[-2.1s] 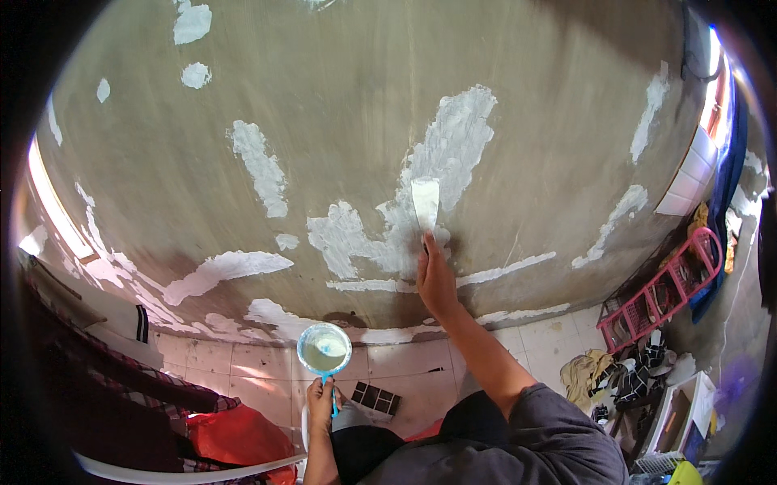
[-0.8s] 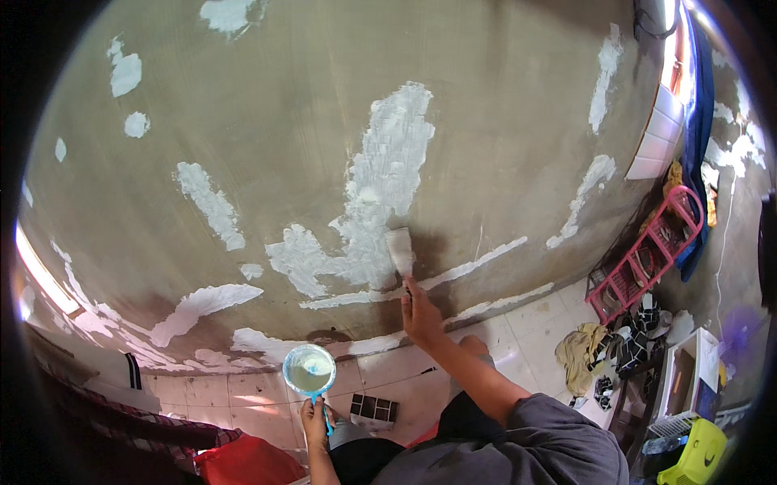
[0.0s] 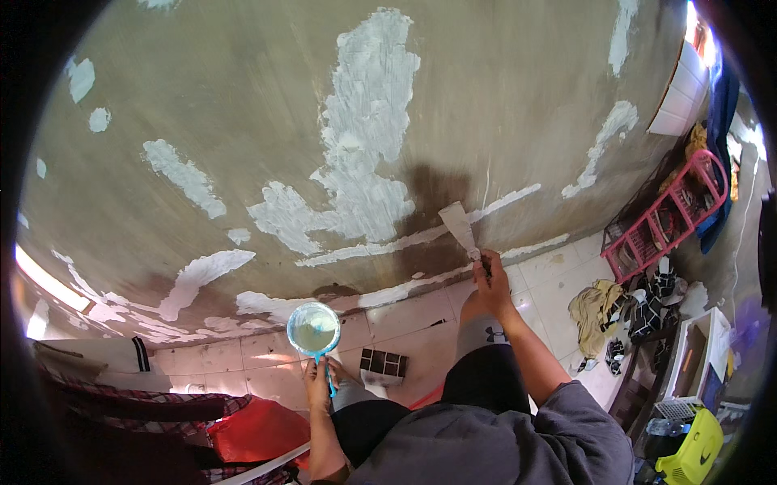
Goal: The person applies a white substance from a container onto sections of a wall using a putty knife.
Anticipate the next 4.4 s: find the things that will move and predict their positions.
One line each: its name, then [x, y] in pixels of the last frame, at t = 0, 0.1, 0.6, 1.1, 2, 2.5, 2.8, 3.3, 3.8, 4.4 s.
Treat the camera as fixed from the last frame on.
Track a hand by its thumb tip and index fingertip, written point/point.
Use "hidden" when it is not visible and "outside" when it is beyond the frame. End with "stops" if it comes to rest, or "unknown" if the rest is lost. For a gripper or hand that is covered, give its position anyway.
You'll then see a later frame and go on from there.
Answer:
metal putty knife with dark handle: [469, 241] [474, 243] [445, 223] [472, 203] [452, 205] [468, 224] [449, 210] [450, 201] [447, 210] [446, 223]
right hand: [478, 263]/[479, 253] [482, 263]/[483, 253] [465, 236]/[468, 232] [488, 207]/[496, 210] [472, 210]/[482, 208] [492, 224]/[496, 220] [471, 213]/[477, 209] [471, 205]/[482, 204] [463, 227]/[471, 223] [454, 243]/[458, 245]

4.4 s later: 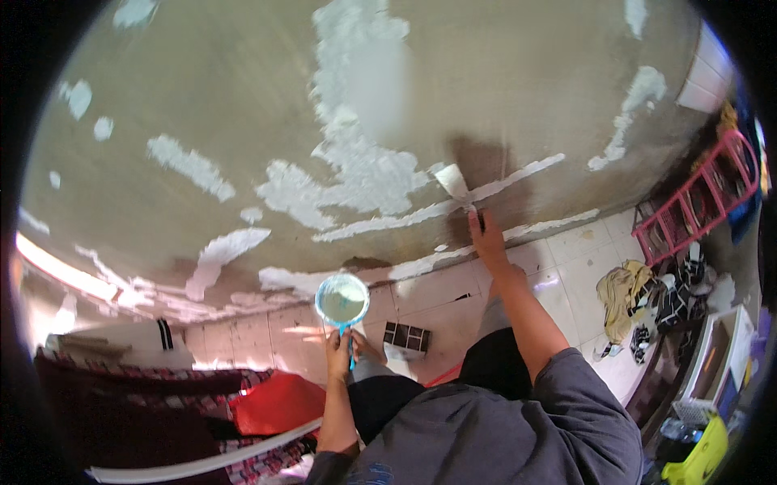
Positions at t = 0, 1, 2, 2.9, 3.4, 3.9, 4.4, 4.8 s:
blue plastic scoop container with handle: [342, 301] [383, 307] [374, 302] [372, 303] stops
metal putty knife with dark handle: [463, 196] [392, 309] [400, 302] [445, 195] [450, 189] [442, 198] [441, 202] [442, 194]
left hand: [346, 329]/[352, 338] [378, 343]/[373, 340] [371, 335]/[371, 338] [368, 334]/[368, 340] stops
right hand: [471, 217]/[476, 219] [404, 320]/[404, 315] [428, 308]/[424, 311] [446, 218]/[449, 208] [450, 211]/[449, 207] [443, 216]/[442, 217] stops

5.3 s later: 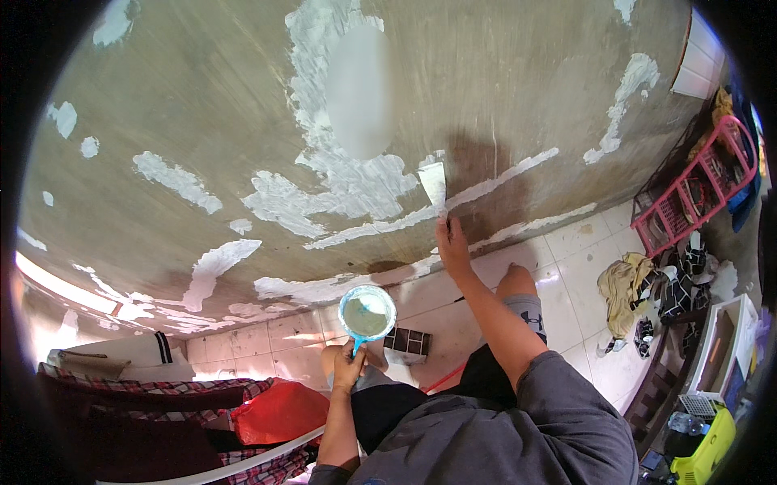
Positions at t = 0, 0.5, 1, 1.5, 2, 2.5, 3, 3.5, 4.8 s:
metal putty knife with dark handle: [438, 201] [446, 191] [431, 204] [419, 214] [410, 207] [410, 207] [440, 207] [452, 213] [484, 191]
right hand: [440, 222]/[441, 227] [443, 216]/[439, 225] [424, 224]/[411, 231] [409, 228]/[397, 235] [401, 211]/[386, 219] [401, 214]/[384, 221] [433, 226]/[436, 230] [452, 231]/[458, 235] [509, 203]/[518, 197]

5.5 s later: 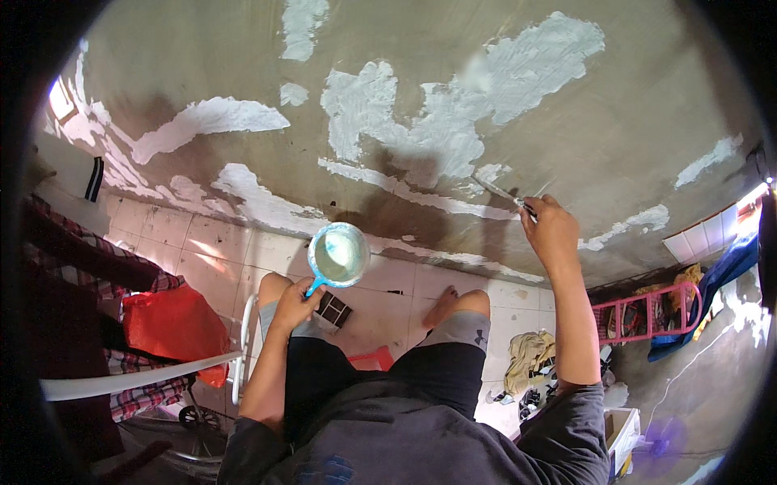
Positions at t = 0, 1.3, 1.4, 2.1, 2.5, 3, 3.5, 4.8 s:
blue plastic scoop container with handle: [339, 256] [360, 263] [360, 263] [361, 262] [361, 264] [357, 263] [362, 261] [357, 256]
metal putty knife with dark handle: [506, 196] [376, 262] [378, 262] [383, 279] [380, 279] [386, 278] [483, 235] [495, 192]
left hand: [324, 288]/[321, 291] [347, 301]/[339, 302] [347, 301]/[339, 302] [348, 299]/[338, 303] [348, 300]/[338, 304] [345, 298]/[339, 300] [350, 296]/[342, 301] [347, 291]/[339, 296]
right hand: [524, 210]/[528, 203] [384, 269]/[388, 264] [387, 268]/[390, 264] [407, 287]/[399, 292] [396, 290]/[397, 284] [412, 290]/[403, 288] [495, 255]/[492, 244] [517, 174]/[510, 191]

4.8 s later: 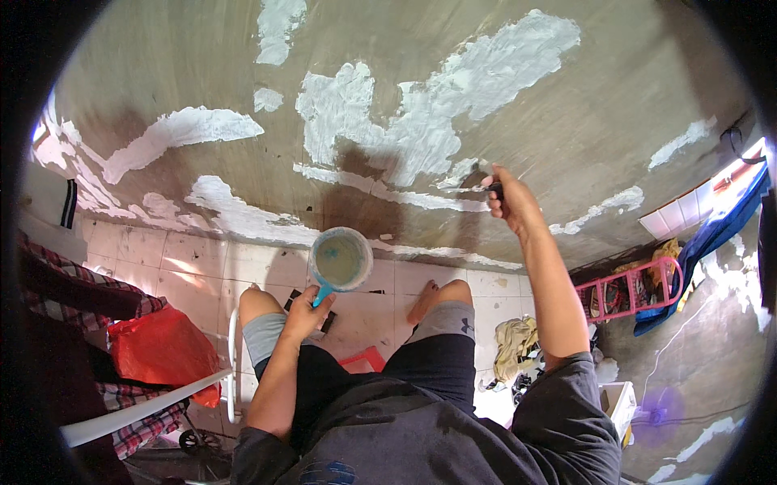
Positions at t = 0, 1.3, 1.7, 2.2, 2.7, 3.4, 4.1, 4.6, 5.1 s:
metal putty knife with dark handle: [474, 186] [484, 182] [507, 164] [506, 157] [488, 163] [498, 166] [481, 186] [505, 175] [514, 169]
right hand: [494, 166]/[488, 183] [500, 172]/[494, 173] [522, 157]/[515, 161] [515, 151]/[507, 154] [505, 154]/[497, 157] [510, 159]/[503, 161] [496, 176]/[489, 178] [518, 168]/[511, 171] [530, 164]/[522, 165]

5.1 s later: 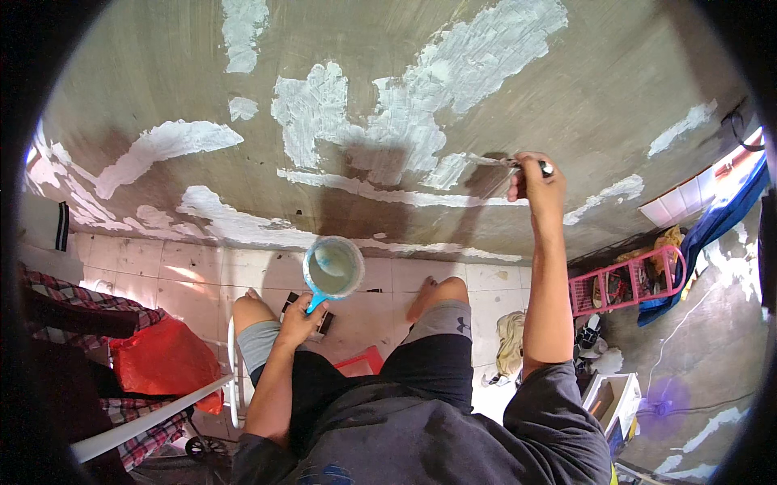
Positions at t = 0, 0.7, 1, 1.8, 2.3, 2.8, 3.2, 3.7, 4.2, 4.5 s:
metal putty knife with dark handle: [505, 162] [498, 171] [459, 178] [481, 142] [501, 154] [489, 145] [506, 122] [505, 126] [508, 132] [510, 126]
right hand: [522, 157]/[514, 158] [512, 165]/[505, 167] [475, 170]/[470, 171] [503, 119]/[495, 129] [537, 144]/[528, 142] [516, 147]/[511, 139] [531, 124]/[533, 116] [528, 129]/[530, 120] [530, 133]/[532, 124] [533, 128]/[534, 117]

